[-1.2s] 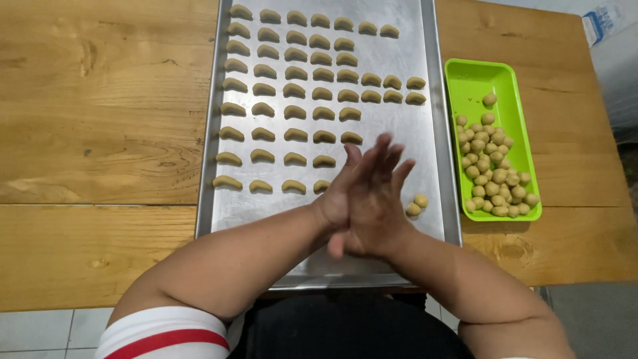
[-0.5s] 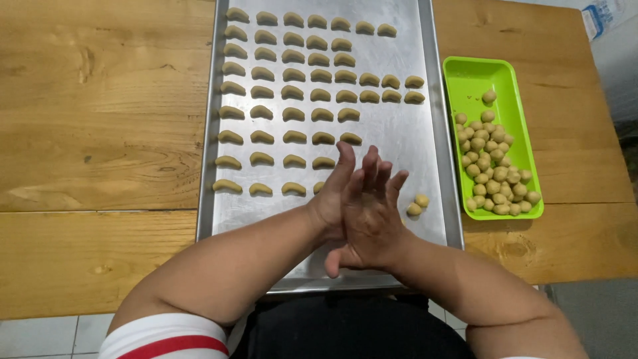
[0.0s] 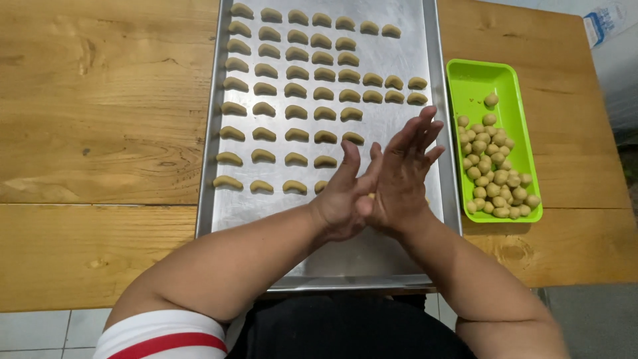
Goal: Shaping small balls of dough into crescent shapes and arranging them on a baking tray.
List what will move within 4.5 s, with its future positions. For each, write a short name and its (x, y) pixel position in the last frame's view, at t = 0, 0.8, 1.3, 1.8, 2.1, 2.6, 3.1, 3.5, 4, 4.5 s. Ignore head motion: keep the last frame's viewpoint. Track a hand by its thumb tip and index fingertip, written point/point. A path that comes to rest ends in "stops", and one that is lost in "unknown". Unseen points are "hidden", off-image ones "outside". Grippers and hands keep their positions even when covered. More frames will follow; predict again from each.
left hand: (333, 143)/(405, 145) (341, 144)/(401, 149) (344, 151)/(398, 150) (324, 160)/(388, 128) (340, 142)/(393, 149) (340, 149)/(388, 138) (317, 259)/(369, 140) (335, 147)/(387, 147) (334, 152)/(387, 147) (339, 160)/(401, 151)
right hand: (353, 215)/(413, 121) (321, 270)/(362, 160) (351, 214)/(414, 122) (323, 274)/(361, 166) (323, 260)/(367, 149) (349, 219)/(400, 130) (356, 212)/(417, 119) (329, 268)/(368, 160) (360, 206)/(417, 117) (330, 268)/(371, 152)

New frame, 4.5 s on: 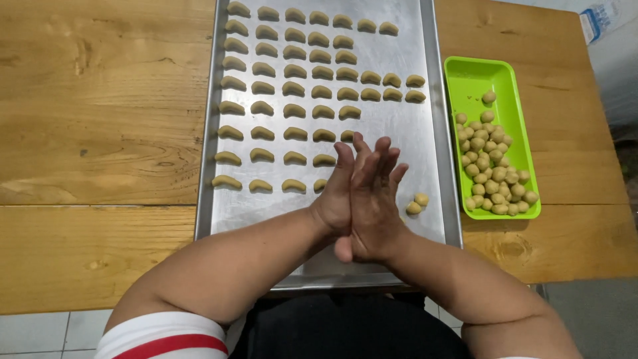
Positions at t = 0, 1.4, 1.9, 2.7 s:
small piece of yellow dough: hidden (369, 203) (376, 161) (375, 116)
left hand: (340, 159)/(401, 151) (367, 145)/(375, 130) (365, 151)/(353, 127) (351, 133)/(334, 114)
right hand: (331, 267)/(372, 152) (365, 210)/(367, 192) (374, 171)/(377, 161) (381, 124)/(387, 102)

